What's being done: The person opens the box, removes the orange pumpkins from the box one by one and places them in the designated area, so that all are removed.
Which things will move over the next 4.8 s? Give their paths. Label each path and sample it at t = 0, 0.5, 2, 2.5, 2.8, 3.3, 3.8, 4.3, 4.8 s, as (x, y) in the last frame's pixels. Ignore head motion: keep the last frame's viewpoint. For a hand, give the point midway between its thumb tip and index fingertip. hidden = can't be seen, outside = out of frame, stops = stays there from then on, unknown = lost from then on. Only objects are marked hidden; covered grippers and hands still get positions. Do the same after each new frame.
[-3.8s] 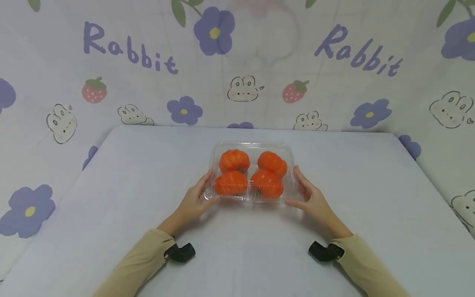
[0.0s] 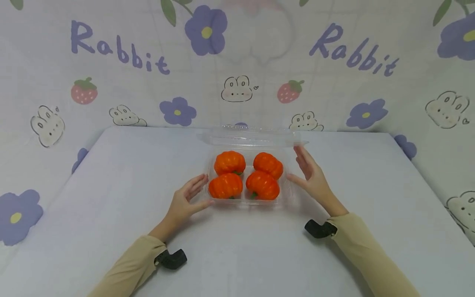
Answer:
right hand: (291, 159) (290, 142) (288, 134) (286, 136) (285, 137) (284, 141) (284, 143) (285, 143) (290, 131)

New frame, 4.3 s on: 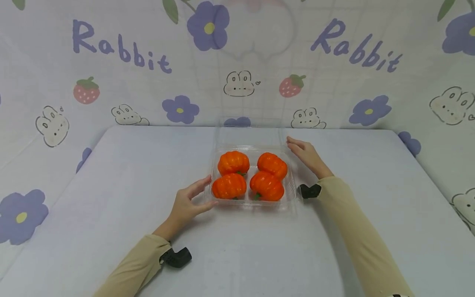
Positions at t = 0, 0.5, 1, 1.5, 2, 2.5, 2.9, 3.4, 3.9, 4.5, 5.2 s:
right hand: (287, 141) (293, 130) (292, 134) (290, 150) (273, 175) (272, 179) (273, 182) (272, 184) (272, 184) (274, 184) (277, 181)

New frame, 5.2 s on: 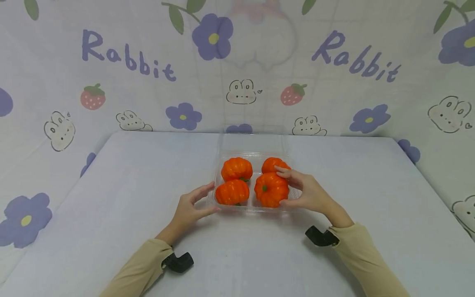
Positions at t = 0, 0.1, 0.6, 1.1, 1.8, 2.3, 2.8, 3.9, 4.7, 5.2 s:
small orange pumpkin: (272, 190) (272, 189) (272, 189) (273, 189) (277, 186) (279, 186) (288, 176) (324, 157) (330, 162) (323, 168)
right hand: (279, 186) (280, 186) (279, 181) (281, 183) (283, 179) (285, 180) (294, 173) (326, 157) (330, 160) (324, 168)

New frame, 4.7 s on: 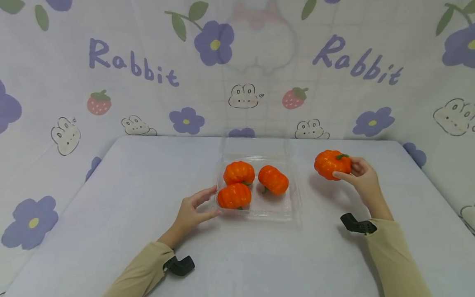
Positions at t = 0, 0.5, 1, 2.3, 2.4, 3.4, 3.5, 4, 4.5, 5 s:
small orange pumpkin: (332, 165) (326, 171) (325, 174) stops
right hand: (333, 163) (327, 171) (326, 173) (328, 171) (328, 171) (341, 148) (338, 147) (312, 149) (297, 154) (280, 167)

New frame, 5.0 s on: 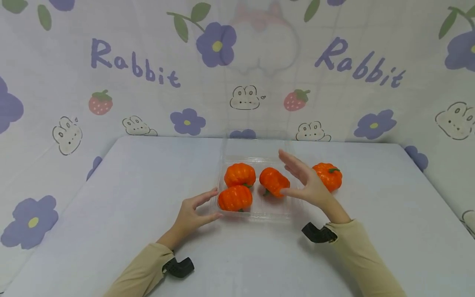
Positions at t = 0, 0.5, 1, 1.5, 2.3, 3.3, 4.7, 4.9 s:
small orange pumpkin: (275, 182) (275, 182) (277, 180) (280, 179) (280, 179) (283, 176) (290, 173) (292, 173)
right hand: (281, 169) (273, 177) (275, 176) (276, 175) (281, 177) (285, 173) (297, 167) (298, 166)

